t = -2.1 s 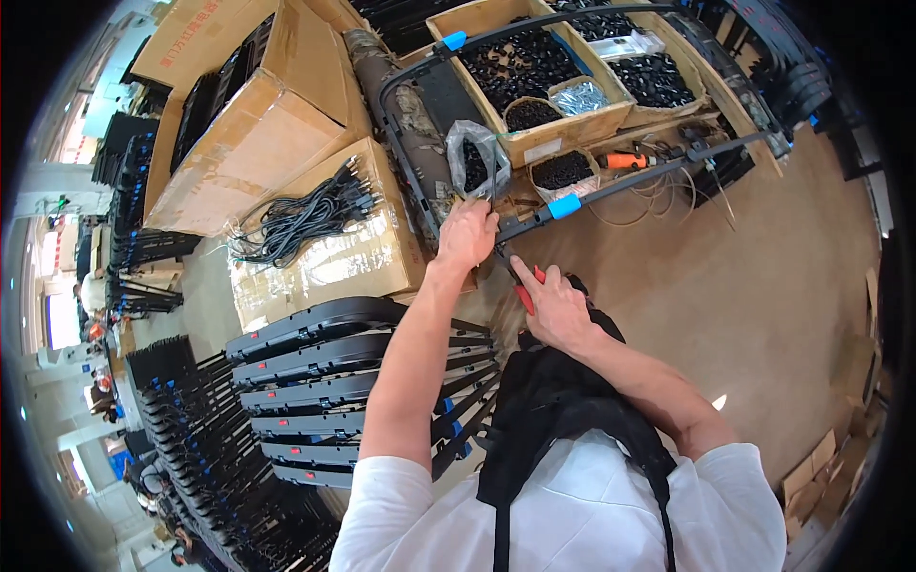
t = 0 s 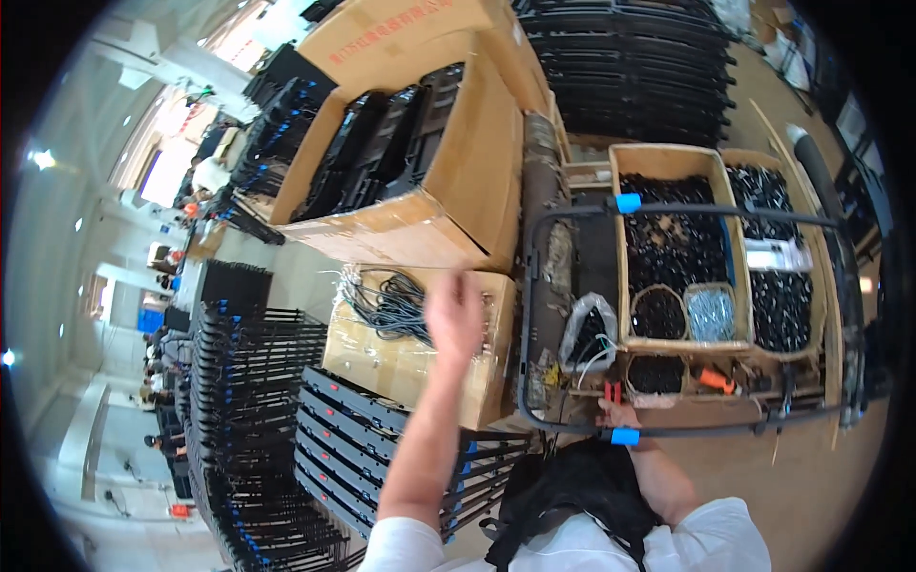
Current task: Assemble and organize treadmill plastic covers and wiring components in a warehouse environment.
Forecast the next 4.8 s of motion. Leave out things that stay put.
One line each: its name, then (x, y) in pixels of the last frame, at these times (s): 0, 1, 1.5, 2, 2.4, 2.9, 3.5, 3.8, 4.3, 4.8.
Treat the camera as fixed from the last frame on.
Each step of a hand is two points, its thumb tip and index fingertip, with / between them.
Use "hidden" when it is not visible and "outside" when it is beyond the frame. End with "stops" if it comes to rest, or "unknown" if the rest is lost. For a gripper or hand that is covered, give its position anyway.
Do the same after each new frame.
left hand: (469, 279)/(465, 272) (560, 447)/(560, 437) (505, 550)/(504, 548) outside (392, 561)/(398, 559) (334, 490)/(339, 489) (304, 368)/(311, 367) (308, 327)/(313, 328) (381, 219)/(385, 217) (423, 228)/(431, 217)
right hand: (600, 403)/(602, 405) (683, 458)/(685, 460) (656, 476)/(657, 480) (648, 482)/(652, 482) (583, 493)/(588, 493) (477, 529)/(479, 534) (337, 406)/(343, 404) (351, 318)/(363, 316) (407, 300)/(427, 312) (397, 320)/(401, 332)

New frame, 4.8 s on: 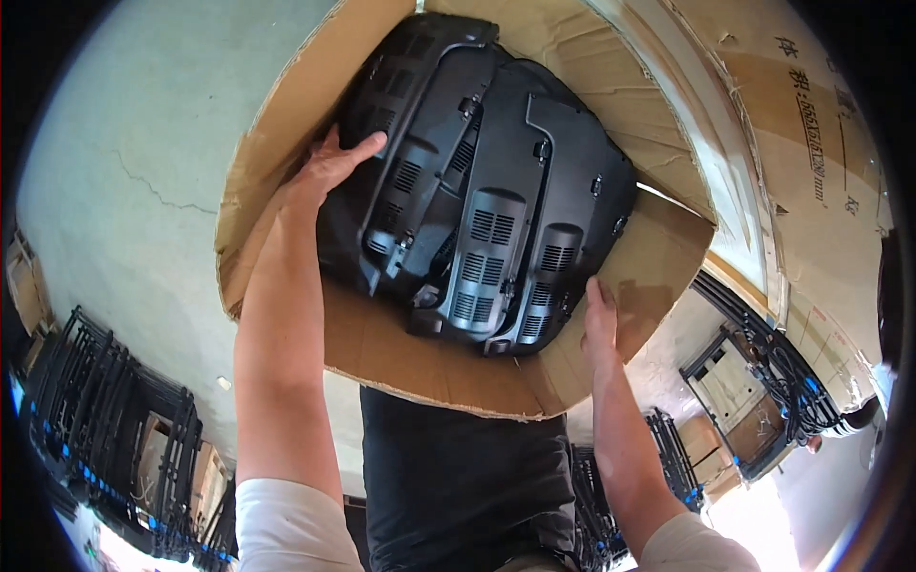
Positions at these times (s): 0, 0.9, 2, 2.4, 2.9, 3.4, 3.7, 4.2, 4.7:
large stack of black plastic covers: (479, 200) (471, 199) (473, 218) (512, 281) (514, 476) hidden hidden hidden hidden
left hand: (378, 137)/(329, 125) (395, 162)/(350, 140) (380, 215)/(392, 207) (372, 347)/(389, 290) (352, 539)/(362, 476) unknown
right hand: (592, 275)/(592, 277) (598, 257)/(560, 250) (594, 287)/(557, 243) (633, 328)/(591, 263) (685, 452)/(609, 343) unknown

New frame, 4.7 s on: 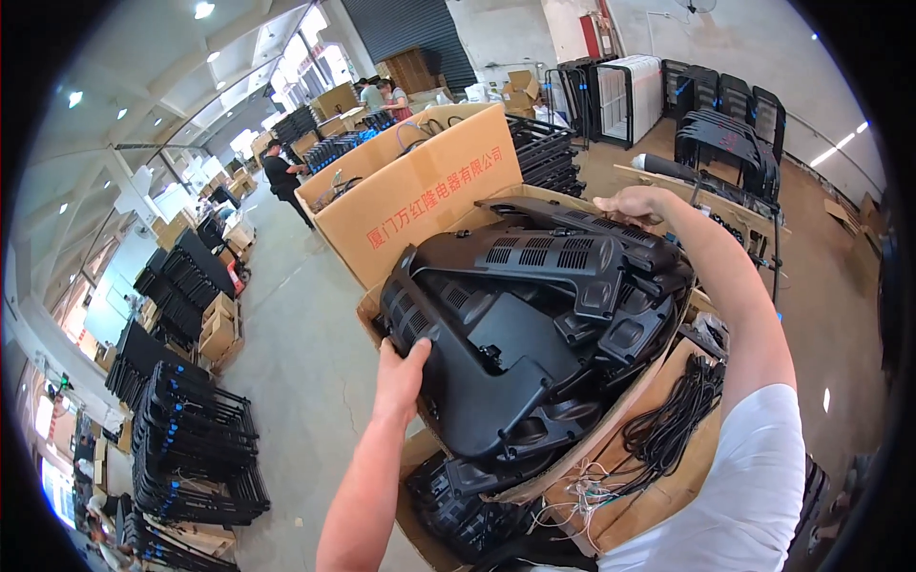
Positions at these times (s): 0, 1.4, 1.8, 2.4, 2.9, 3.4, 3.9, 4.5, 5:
large stack of black plastic covers: (530, 336) (480, 350) stops
stack of black plastic covers: hidden (430, 497) (430, 497) (478, 498) (493, 501) (484, 506) (475, 507) (425, 516) (353, 498)
left hand: (419, 343)/(412, 339) (463, 442)/(442, 399) (403, 530)/(405, 529) (454, 491)/(444, 492) (468, 510)/(449, 487) (464, 503)/(447, 489) (457, 492)/(445, 491) (385, 502)/(383, 504) (297, 493)/(310, 495)
right hand: (591, 208)/(602, 223) (520, 350)/(524, 301) (439, 530)/(457, 523) (471, 539)/(471, 532) (519, 525)/(518, 540) (503, 521)/(511, 532) (495, 525)/(512, 533) (444, 542)/(464, 539) (369, 527)/(396, 510)

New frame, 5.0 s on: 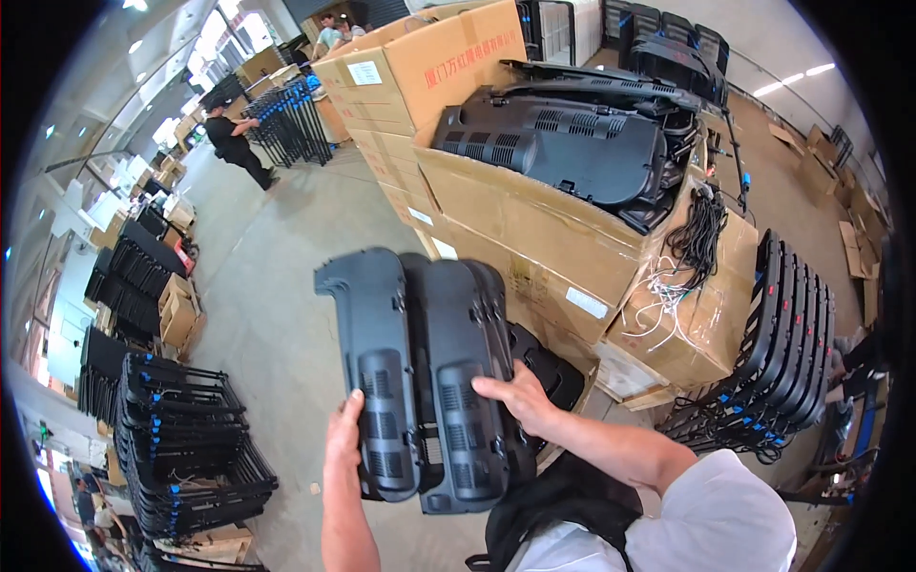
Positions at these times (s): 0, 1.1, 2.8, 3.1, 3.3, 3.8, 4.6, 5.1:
stack of black plastic covers: (425, 379) (538, 139) (580, 82) stops
single black vented plastic cover: hidden (504, 371) (504, 371) (504, 371) (508, 368) (477, 394) hidden (881, 335)
left hand: (357, 391)/(367, 397) (390, 126)/(428, 135) (500, 419)/(499, 424) (519, 394)/(517, 404) (518, 376)/(515, 387) (461, 401)/(461, 395) (850, 457)/(849, 448) unknown
right hand: (479, 383)/(489, 367) (575, 39)/(558, 61) (702, 338)/(650, 328) (630, 481)/(631, 469) (637, 507)/(646, 501) (644, 523)/(645, 510) unknown

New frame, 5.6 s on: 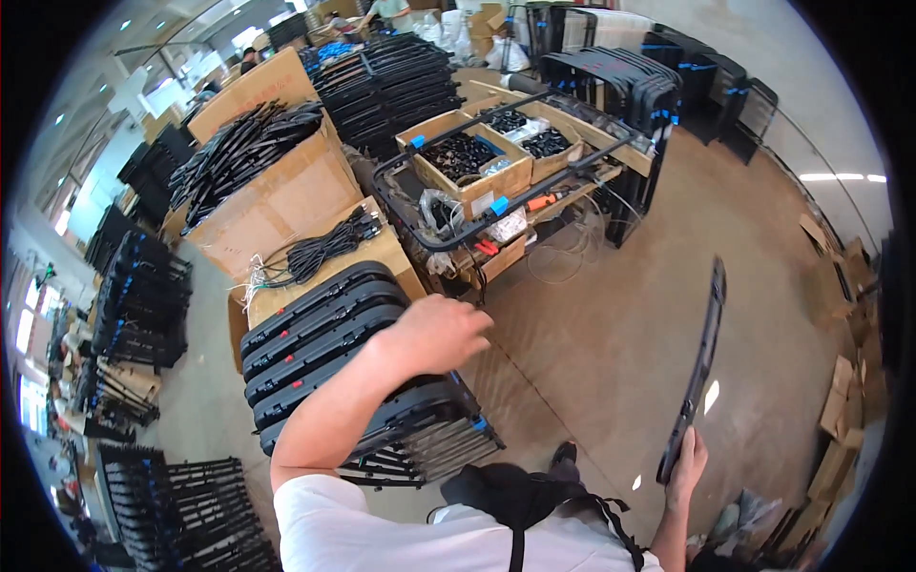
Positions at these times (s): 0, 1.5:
single black vented plastic cover: (701, 372) (409, 194)
left hand: (481, 341)/(481, 322) (466, 213)/(461, 211)
right hand: (690, 430)/(680, 428) (555, 192)/(557, 202)

